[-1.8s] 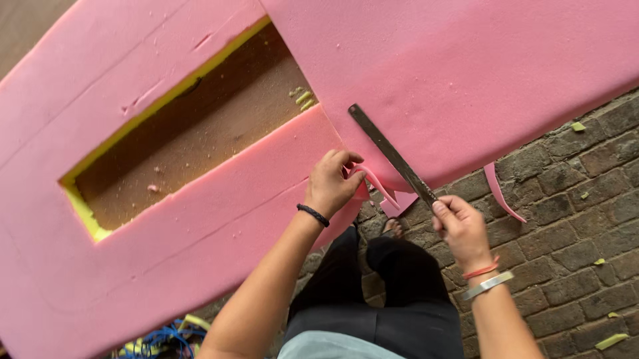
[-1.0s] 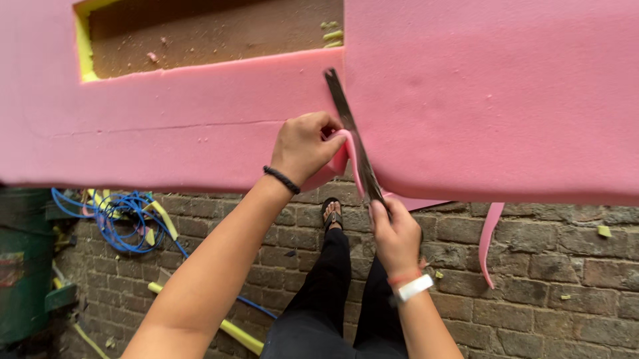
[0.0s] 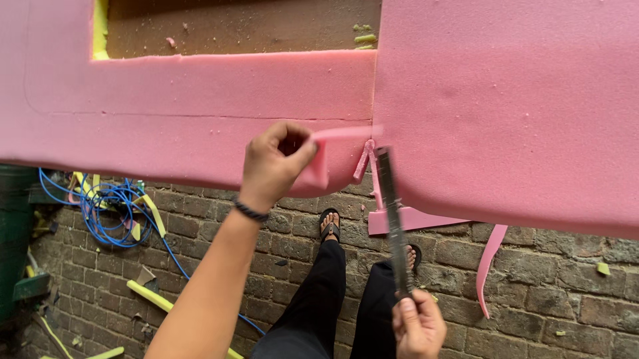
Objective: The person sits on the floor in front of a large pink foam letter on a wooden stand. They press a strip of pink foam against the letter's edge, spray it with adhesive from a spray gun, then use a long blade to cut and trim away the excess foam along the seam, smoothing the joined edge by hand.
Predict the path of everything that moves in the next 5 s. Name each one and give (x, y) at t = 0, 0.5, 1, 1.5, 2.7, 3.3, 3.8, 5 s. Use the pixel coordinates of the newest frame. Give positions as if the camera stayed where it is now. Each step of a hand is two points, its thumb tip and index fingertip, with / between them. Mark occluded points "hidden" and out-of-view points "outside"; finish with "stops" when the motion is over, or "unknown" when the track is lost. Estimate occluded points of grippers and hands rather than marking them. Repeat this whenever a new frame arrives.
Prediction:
long metal saw blade: (392, 221) (422, 146) (427, 162) (414, 173) (403, 106) (403, 112) (398, 118) (375, 129)
left hand: (317, 146)/(315, 142) (359, 157)/(348, 159) (379, 177)/(370, 170) (375, 193)/(371, 167) (380, 172)/(373, 148) (382, 172)/(373, 150) (385, 141)/(359, 126) (363, 133)/(355, 131)
right hand: (405, 300)/(403, 295) (411, 238)/(411, 234) (377, 242)/(380, 229) (378, 238)/(382, 227) (382, 174)/(391, 159) (387, 176)/(396, 163) (382, 183)/(391, 168) (366, 178)/(369, 164)

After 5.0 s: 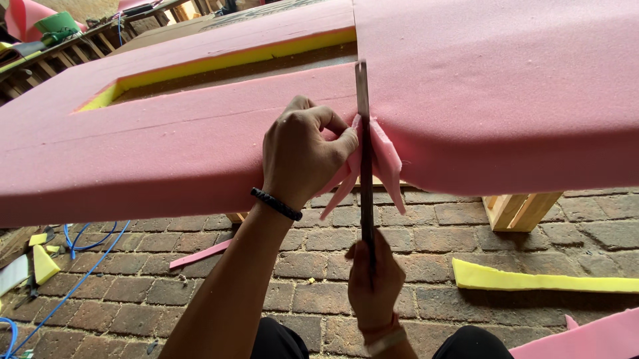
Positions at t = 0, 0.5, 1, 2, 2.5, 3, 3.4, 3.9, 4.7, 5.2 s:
long metal saw blade: (365, 160) (360, 156) (405, 251) (493, 192) (501, 223) (519, 210) (499, 219) (532, 183) (422, 118) (398, 88)
small pink foam sliver: (351, 135) (347, 139) (352, 232) hidden hidden hidden hidden hidden hidden hidden
small angular pink foam scrap: (386, 152) (386, 152) (386, 152) (386, 152) (386, 152) (386, 152) (386, 152) (386, 152) (386, 152) (338, 148)
left hand: (352, 133)/(342, 136) (351, 132)/(340, 137) (342, 242)/(347, 235) (351, 196)/(343, 192) (346, 198)/(340, 196) (338, 112)/(336, 92) (367, 108)/(360, 77) (378, 111)/(371, 73) (386, 116)/(406, 77) (394, 129)/(403, 100)
right hand: (363, 232)/(364, 213) (352, 256)/(352, 239) (377, 310)/(383, 301) (363, 183)/(364, 156) (366, 181)/(368, 142) (363, 178)/(366, 142) (359, 168)/(354, 168) (370, 154)/(365, 161) (393, 231)/(391, 231) (375, 189)/(385, 175)

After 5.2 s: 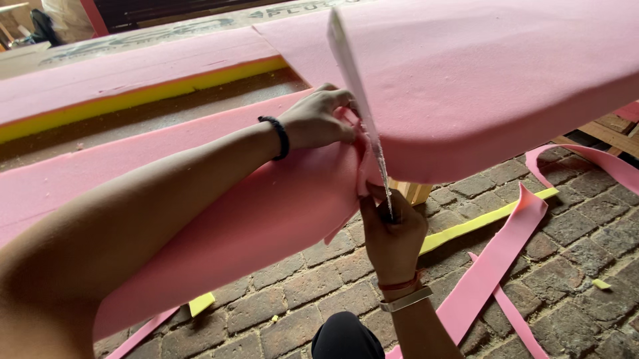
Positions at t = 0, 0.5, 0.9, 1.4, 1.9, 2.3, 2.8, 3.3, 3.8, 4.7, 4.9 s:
long metal saw blade: (363, 112) (447, 124) (356, 167) (424, 123) (364, 122) (357, 125) (364, 131) (375, 150) (407, 203) (412, 79) (433, 79)
small angular pink foam scrap: (370, 168) (377, 172) (383, 169) (392, 164) (392, 164) (392, 164) (392, 164) (392, 164) (392, 164) (381, 162) (381, 164)
left hand: (363, 145)/(357, 120) (354, 144)/(358, 141) (354, 144)/(360, 138) (360, 131)/(359, 119) (361, 129)/(351, 118) (362, 134)/(348, 120) (358, 131)/(345, 118) (315, 128)/(333, 115) (335, 115)/(333, 99) (353, 126)/(356, 125) (355, 126)/(357, 124)
right hand: (364, 198)/(369, 183) (376, 202)/(381, 189) (371, 211)/(374, 195) (429, 231)/(399, 224) (384, 195)/(384, 194) (390, 195)/(388, 188) (397, 203)/(400, 194) (406, 215)/(409, 209) (427, 276)/(433, 268) (395, 152)/(396, 148) (398, 166)/(404, 162)

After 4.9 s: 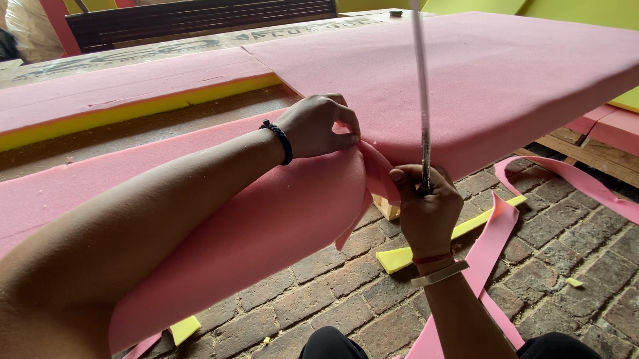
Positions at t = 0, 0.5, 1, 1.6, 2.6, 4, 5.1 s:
long metal saw blade: (422, 95) (338, 84) (316, 73) (351, 87) (379, 175) (381, 177) (413, 67)
small angular pink foam scrap: (380, 172) (375, 160) (372, 155) (381, 153) (403, 177) (399, 179) (398, 186)
left hand: (352, 138)/(353, 136) (354, 139)/(356, 138) (347, 138)/(357, 138) (346, 137)/(356, 139) (355, 95)/(360, 93) (383, 159)/(390, 155) (381, 184)/(379, 188)
right hand: (394, 174)/(399, 170) (363, 153)/(392, 128) (379, 147)/(383, 150) (376, 149)/(397, 144) (396, 218)/(396, 209) (403, 235)/(403, 225) (415, 98)/(403, 95)

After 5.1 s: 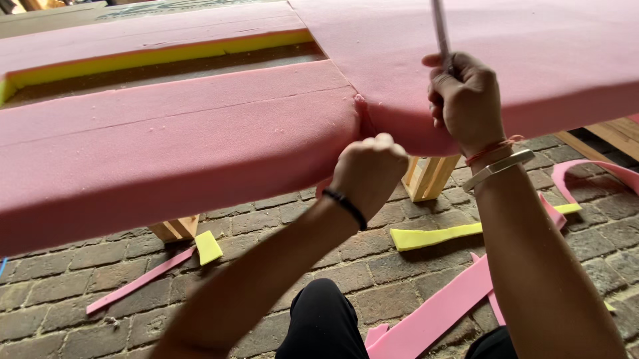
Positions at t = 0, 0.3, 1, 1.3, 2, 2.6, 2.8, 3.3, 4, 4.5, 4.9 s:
long metal saw blade: (439, 30) (425, 33) (449, 48) (420, 101) (506, 194) (398, 162) (421, 182) (403, 176) (405, 174) (429, 216) (422, 186)
small angular pink foam scrap: (377, 156) (371, 157) (372, 206) (365, 221) stops
curved pink foam offcut: hidden (337, 175) (337, 175) (337, 175) (352, 172) (373, 168) (372, 168) (368, 170) (359, 171) (356, 162) (347, 159)
left hand: (388, 156)/(385, 160) (379, 173)/(374, 172) (383, 208)/(373, 204) (338, 210)/(323, 206) (354, 178)/(342, 169) (368, 181)/(372, 166) (368, 185)/(364, 169) (359, 183)/(358, 173) (348, 182)/(348, 169) (350, 184)/(346, 169) (337, 178)/(330, 162)
right hand: (436, 67)/(425, 62) (425, 76)/(414, 76) (452, 80)/(448, 59) (476, 184)/(475, 166) (586, 257)/(581, 240) (421, 189)/(418, 172) (460, 227)/(459, 209) (445, 222)/(443, 209) (441, 214)/(437, 202) (535, 278)/(536, 270) (515, 228)/(519, 215)

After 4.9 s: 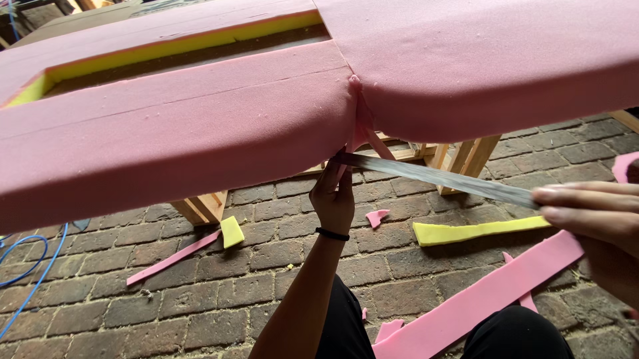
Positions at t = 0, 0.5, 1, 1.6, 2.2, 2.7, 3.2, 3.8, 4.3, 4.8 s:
long metal saw blade: (437, 177) (403, 144) (391, 145) (385, 145) (418, 156) (484, 55) outside outside (297, 15) (301, 15)
curved pink foam offcut: (353, 148) (337, 152) (332, 148) (338, 162) (337, 170) (466, 247) stops
left hand: (347, 167)/(340, 151) (332, 165)/(324, 150) (330, 164)/(320, 148) (329, 172)/(327, 156) (315, 184)/(322, 166) (373, 162)/(346, 116) (358, 126)/(357, 90) (346, 72)/(319, 43) (328, 85)/(318, 58) (338, 76)/(338, 73)
right hand: (547, 230)/(552, 215) (478, 169)/(455, 161) (449, 181)/(438, 180) (437, 188)/(419, 174) (479, 215)/(470, 205) (504, 186)/(507, 163) (362, 53)/(388, 29) (341, 86)/(374, 48) (350, 78)/(370, 50) (340, 75)/(369, 50)

